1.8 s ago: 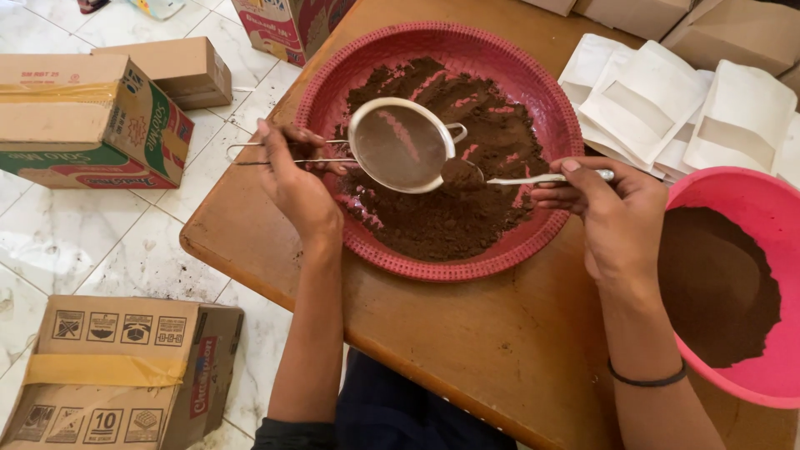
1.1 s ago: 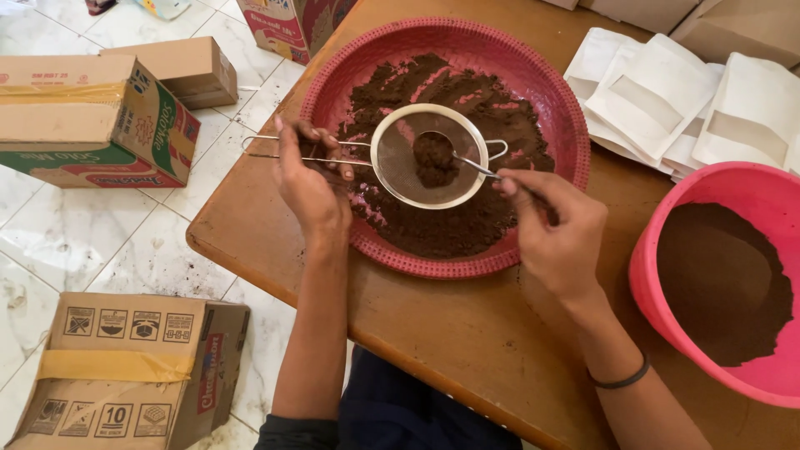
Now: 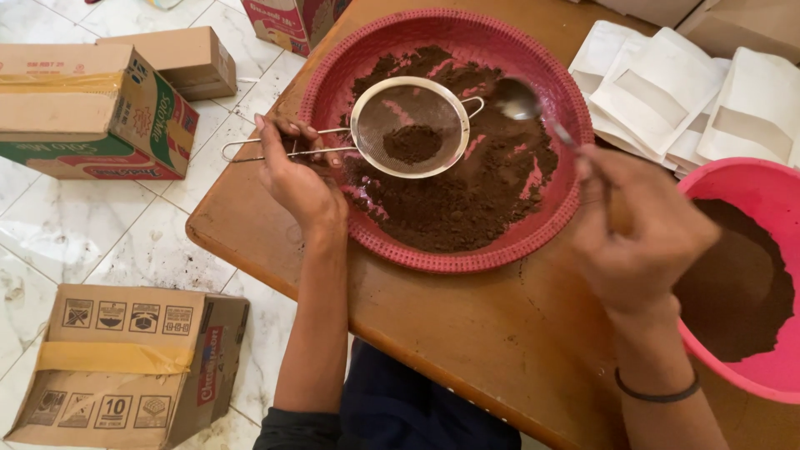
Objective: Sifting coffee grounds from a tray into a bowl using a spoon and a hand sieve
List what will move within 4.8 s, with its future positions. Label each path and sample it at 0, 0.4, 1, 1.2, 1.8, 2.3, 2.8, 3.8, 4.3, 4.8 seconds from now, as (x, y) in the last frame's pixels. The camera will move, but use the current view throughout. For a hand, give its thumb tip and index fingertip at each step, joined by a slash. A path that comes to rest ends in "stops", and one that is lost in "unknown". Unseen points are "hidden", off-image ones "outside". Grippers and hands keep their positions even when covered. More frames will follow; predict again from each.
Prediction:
metal hand sieve: (406, 127) (403, 127) (401, 126) (399, 124) (395, 123) (402, 131) (444, 148) (441, 145) (417, 130) (416, 130)
metal spoon: (554, 127) (573, 162) (540, 216) (521, 206) (505, 193) (537, 177) (505, 175) (480, 140) (505, 135) (555, 204)
left hand: (262, 119)/(291, 131) (257, 119)/(287, 133) (254, 122)/(286, 134) (251, 123)/(285, 134) (250, 124)/(285, 137) (271, 115)/(302, 128) (311, 113)/(337, 129) (296, 113)/(325, 135) (274, 120)/(306, 137) (285, 113)/(310, 142)
right hand: (589, 159)/(581, 156) (592, 182)/(578, 165) (564, 205)/(555, 209) (539, 186)/(535, 193) (538, 177)/(531, 177) (581, 160)/(574, 166) (542, 167)/(537, 161) (523, 189)/(503, 181) (541, 177)/(537, 166) (594, 192)/(593, 188)

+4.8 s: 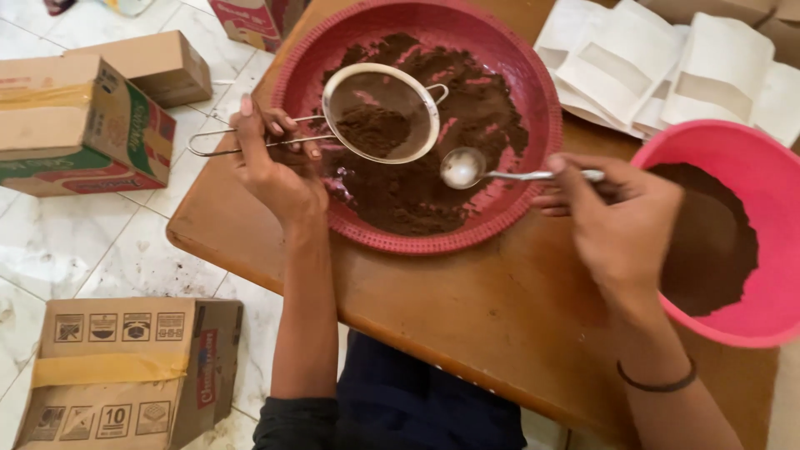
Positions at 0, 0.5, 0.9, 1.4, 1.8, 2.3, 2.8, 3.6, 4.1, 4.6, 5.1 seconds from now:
metal hand sieve: (378, 114) (420, 123) (475, 138) (573, 137) (687, 175) (724, 200) (696, 226) (734, 248) (693, 167) (733, 124) (671, 178)
metal spoon: (515, 175) (530, 202) stops
pink plastic bowl: (719, 234) (719, 234) (715, 233) (674, 246) (644, 254) stops
left hand: (245, 106)/(274, 133) (278, 123)/(299, 151) (360, 144)/(367, 184) (533, 222)/(519, 235) (686, 307)/(663, 304) (770, 357)/(738, 337) (783, 389)/(769, 363) (730, 128)/(638, 155) (636, 97)/(599, 143) (676, 62)/(637, 112) (670, 66)/(616, 121)
right hand: (553, 160)/(553, 157) (660, 191)/(675, 183) (607, 235)/(628, 225) (569, 286)/(577, 252) (715, 357)/(680, 328) outside (697, 422)/(644, 429) outside outside outside outside

